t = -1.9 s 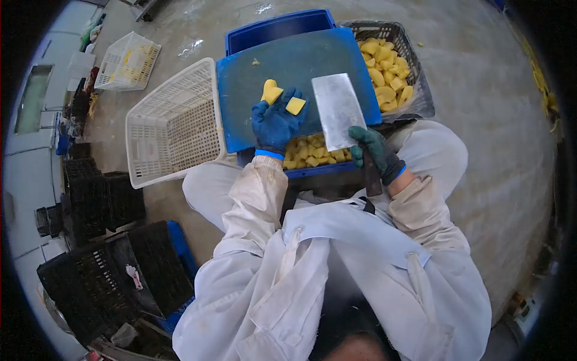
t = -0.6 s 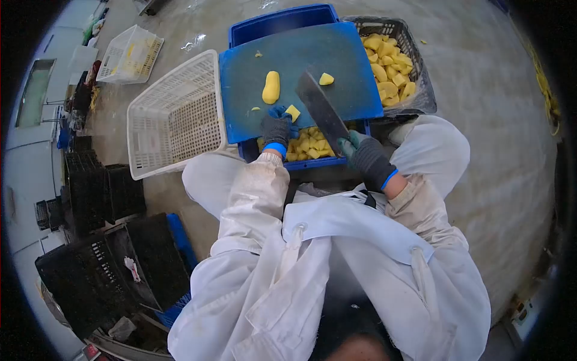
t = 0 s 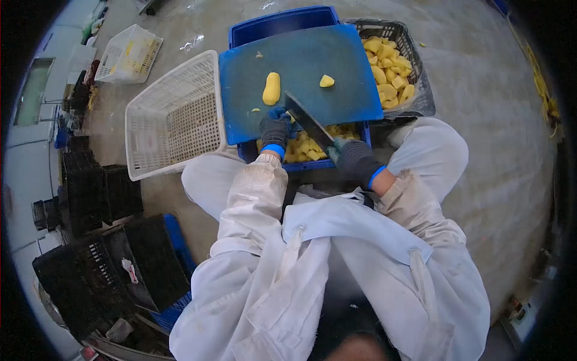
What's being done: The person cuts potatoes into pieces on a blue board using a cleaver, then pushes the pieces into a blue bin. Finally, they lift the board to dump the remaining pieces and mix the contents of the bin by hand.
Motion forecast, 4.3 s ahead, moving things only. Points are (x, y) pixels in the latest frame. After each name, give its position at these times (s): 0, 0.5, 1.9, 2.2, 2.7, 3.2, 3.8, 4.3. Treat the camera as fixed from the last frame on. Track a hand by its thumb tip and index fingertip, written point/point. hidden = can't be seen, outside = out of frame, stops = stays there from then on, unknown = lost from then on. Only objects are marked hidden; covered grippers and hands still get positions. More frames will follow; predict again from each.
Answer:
steel cleaver with dark handle: (313, 127) (372, 112) (322, 109) (336, 110) (372, 96) (365, 100) (323, 114) (305, 108)
long peeled potato piece: (271, 88) (271, 88) (271, 88) (271, 88) (276, 82) (307, 109) (285, 106) (283, 108)
small potato wedge: (326, 81) (326, 81) (306, 95) (307, 92) hidden hidden hidden hidden
left hand: (287, 114)/(285, 109) (321, 111)/(321, 99) (300, 97)/(286, 79) (305, 97)/(304, 78) (294, 96)/(275, 75) (307, 119)/(305, 102) (275, 114)/(274, 109) (274, 113)/(272, 107)
right hand: (333, 151)/(339, 149) (378, 136)/(377, 136) (345, 139)/(352, 135) (353, 139)/(357, 136) (376, 125)/(372, 120) (370, 130)/(368, 125) (341, 143)/(346, 138) (324, 135)/(331, 130)

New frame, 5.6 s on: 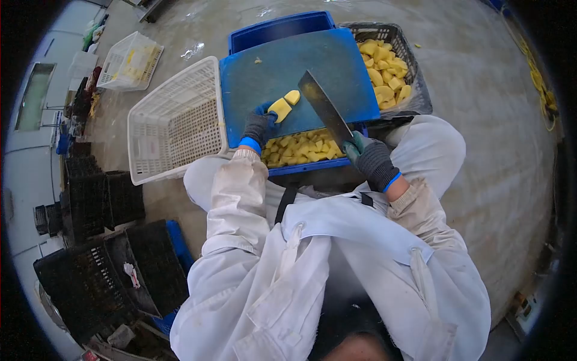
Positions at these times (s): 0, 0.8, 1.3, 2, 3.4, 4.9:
steel cleaver with dark handle: (328, 113) (312, 122) (305, 124) (300, 116) (350, 116) (334, 99)
long peeled potato piece: (281, 108) (280, 113) (281, 113) (279, 121) hidden hidden
blocky potato chunk: hidden hidden hidden hidden (285, 101) (314, 85)
left hand: (276, 113)/(275, 106) (277, 118)/(275, 111) (276, 118)/(274, 112) (274, 122)/(272, 112) (293, 118)/(277, 102) (304, 81)/(307, 62)
right hand: (347, 146)/(351, 139) (335, 152)/(342, 146) (328, 152)/(335, 146) (318, 140)/(324, 134) (361, 143)/(359, 142) (368, 146)/(367, 132)

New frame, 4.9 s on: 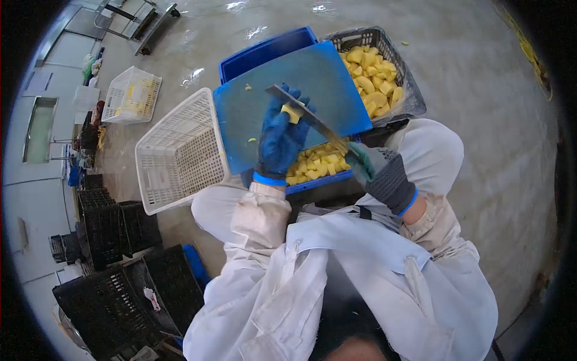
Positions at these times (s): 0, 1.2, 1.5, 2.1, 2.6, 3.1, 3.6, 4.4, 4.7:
steel cleaver with dark handle: (314, 122) (283, 133) (307, 117) (333, 113) (364, 101) (399, 81) (412, 61) (389, 71) (389, 70)
blocky potato chunk: (292, 112) (286, 118) (277, 116) (309, 123) (337, 105) (359, 88) (357, 67) (372, 88) (370, 88)
left hand: (281, 111)/(284, 90) (261, 111)/(268, 101) (254, 100)/(279, 91) (311, 110)/(315, 102) (351, 97)/(344, 84) (348, 63)/(365, 70) (349, 49)/(364, 48) (363, 57)/(381, 63) (362, 64)/(364, 66)
right hand: (353, 163)/(351, 149) (327, 171)/(325, 155) (334, 163)/(331, 156) (348, 147)/(347, 149) (375, 131)/(371, 133) (409, 102)/(404, 107) (414, 93)/(410, 95) (398, 99)/(395, 103) (396, 101)/(392, 101)

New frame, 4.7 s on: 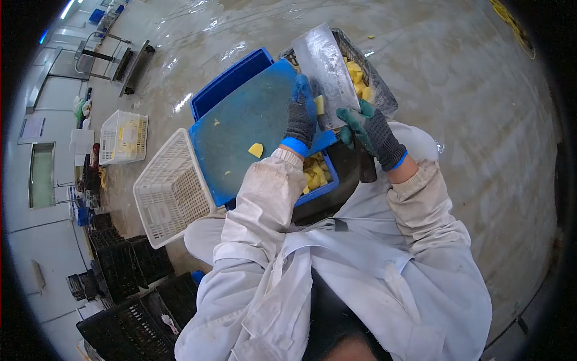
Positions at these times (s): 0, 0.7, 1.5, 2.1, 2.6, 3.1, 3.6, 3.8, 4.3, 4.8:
steel cleaver with dark handle: (330, 84) (359, 68) (292, 155) (282, 161) (308, 148) (274, 164) (279, 167) (281, 166) (284, 165) (286, 151)
blocky potato chunk: (319, 105) (334, 89) (272, 153) (271, 151) hidden hidden hidden hidden hidden hidden
rounded potato end piece: (256, 150) (256, 150) (256, 150) (256, 150) (256, 150) (274, 156) (271, 157) (272, 158) (268, 160) (270, 164)
left hand: (305, 83)/(312, 82) (315, 62)/(332, 63) (274, 166)/(260, 153) (273, 157)/(266, 146) (269, 160)/(259, 148) (262, 158)/(259, 155) (265, 158)/(260, 156) (265, 159)/(261, 157) (262, 159)/(259, 158) (254, 166)/(250, 162)
right hand: (341, 116)/(341, 115) (360, 96)/(357, 98) (314, 177)/(323, 173) (301, 190)/(306, 181) (321, 176)/(324, 171) (294, 188)/(303, 181) (306, 188)/(312, 181) (306, 185)/(313, 179) (305, 186)/(311, 180) (308, 176)/(310, 168)

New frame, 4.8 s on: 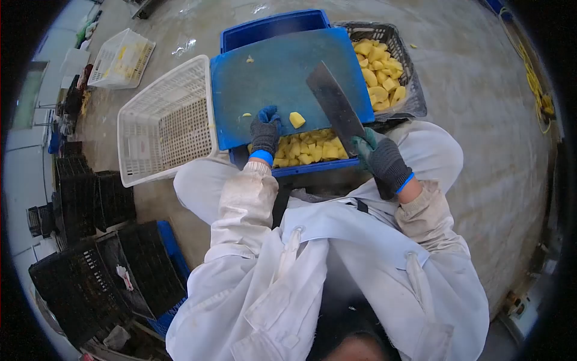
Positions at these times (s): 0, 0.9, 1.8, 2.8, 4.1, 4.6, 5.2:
steel cleaver with dark handle: (339, 110) (322, 125) (319, 81) (314, 89) (423, 87) (418, 93) (455, 97)
blue cutting board: (290, 87) (290, 87) (290, 87) (290, 87) (398, 70) (394, 70) (435, 76)
heap of diced potatoes: (307, 149) (307, 149) (307, 149) (307, 149) (307, 149) (289, 132) (306, 134)
left hand: (279, 117)/(275, 112) (283, 116)/(280, 111) (282, 137)/(282, 133) (209, 109)/(207, 104) (357, 37)/(355, 38) (249, 63)/(232, 57) (238, 109)/(233, 108)
right hand: (355, 143)/(356, 135) (350, 148)/(354, 145) (347, 107)/(348, 91) (360, 85)/(359, 85) (449, 111)/(449, 113) (448, 105)/(446, 108) (347, 119)/(354, 118)

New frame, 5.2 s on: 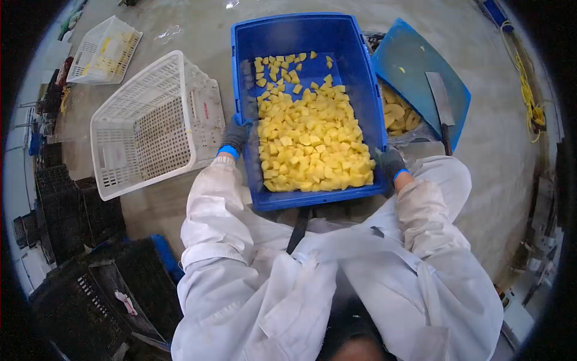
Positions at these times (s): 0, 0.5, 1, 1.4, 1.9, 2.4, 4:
heap of diced potatoes: (311, 140) (313, 138) (310, 140) (310, 139) (307, 134) (306, 135) (298, 117)
left hand: (249, 121)/(242, 118) (240, 121)/(228, 114) (277, 162)/(264, 167) (284, 121)/(275, 116) (253, 119)/(260, 118) (271, 140)/(269, 140) (252, 97)/(264, 92)
right hand: (374, 145)/(379, 142) (386, 142)/(394, 134) (349, 144)/(356, 143) (326, 104)/(310, 107) (350, 104)/(351, 100) (341, 121)/(340, 118) (323, 76)/(311, 77)

